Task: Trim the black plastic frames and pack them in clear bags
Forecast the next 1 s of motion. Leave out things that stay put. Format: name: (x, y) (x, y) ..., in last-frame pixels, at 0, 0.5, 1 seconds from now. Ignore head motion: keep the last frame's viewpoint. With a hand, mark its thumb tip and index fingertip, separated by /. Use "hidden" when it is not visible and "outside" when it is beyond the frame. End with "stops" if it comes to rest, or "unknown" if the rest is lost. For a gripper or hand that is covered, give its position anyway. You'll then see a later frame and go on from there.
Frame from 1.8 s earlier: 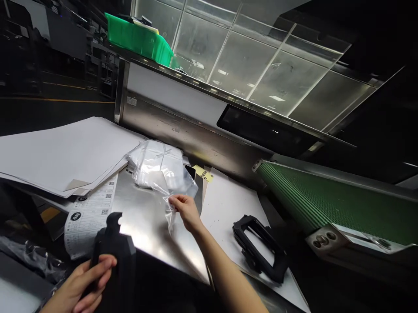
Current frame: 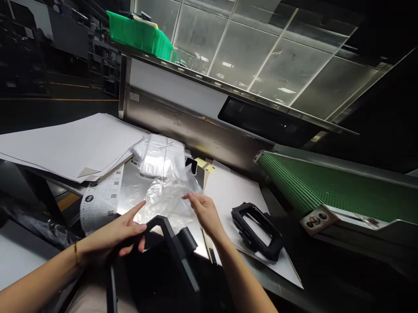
black plastic frame: (152, 265) outside outside
clear plastic bag: (167, 204) (166, 305) outside
left hand: (149, 219)/(146, 200) (127, 296)/outside outside

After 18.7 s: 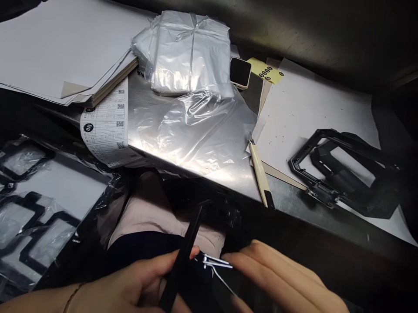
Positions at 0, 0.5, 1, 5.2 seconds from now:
black plastic frame: (199, 254) (203, 254) (199, 245) (185, 230)
metal nail clipper: hidden hidden (254, 270) (267, 158)
left hand: outside/(203, 257) outside/(207, 257) (176, 280)/(202, 242) (173, 236)/(183, 206)

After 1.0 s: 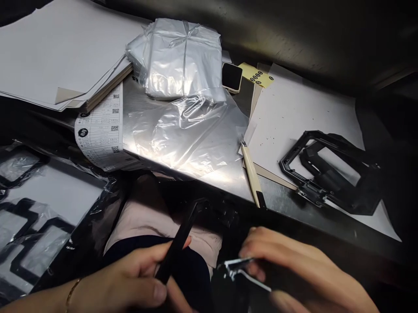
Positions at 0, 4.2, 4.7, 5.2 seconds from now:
black plastic frame: (193, 248) (180, 233) stops
metal nail clipper: (242, 270) (256, 161) stops
cream-handled craft knife: (252, 175) hidden hidden (230, 253)
left hand: (169, 282)/(196, 244) (167, 239)/(178, 209) stops

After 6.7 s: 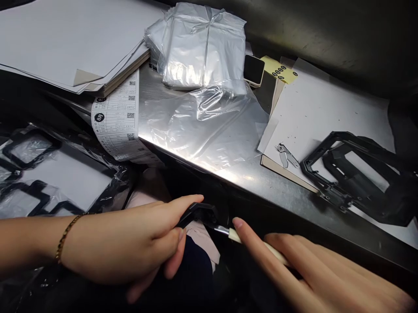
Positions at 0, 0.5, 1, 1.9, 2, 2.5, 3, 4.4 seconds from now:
black plastic frame: (198, 224) (196, 224) (191, 216) (198, 210) (198, 211) (200, 213) (198, 209) (196, 207)
cream-handled craft knife: hidden hidden (261, 239) (297, 159) stops
left hand: (187, 226)/(192, 197) (184, 231)/(201, 210) (184, 221)/(196, 197) (190, 222)/(193, 195) (189, 223)/(192, 200) (188, 228)/(201, 215) (188, 226)/(194, 243) (180, 208)/(194, 192)

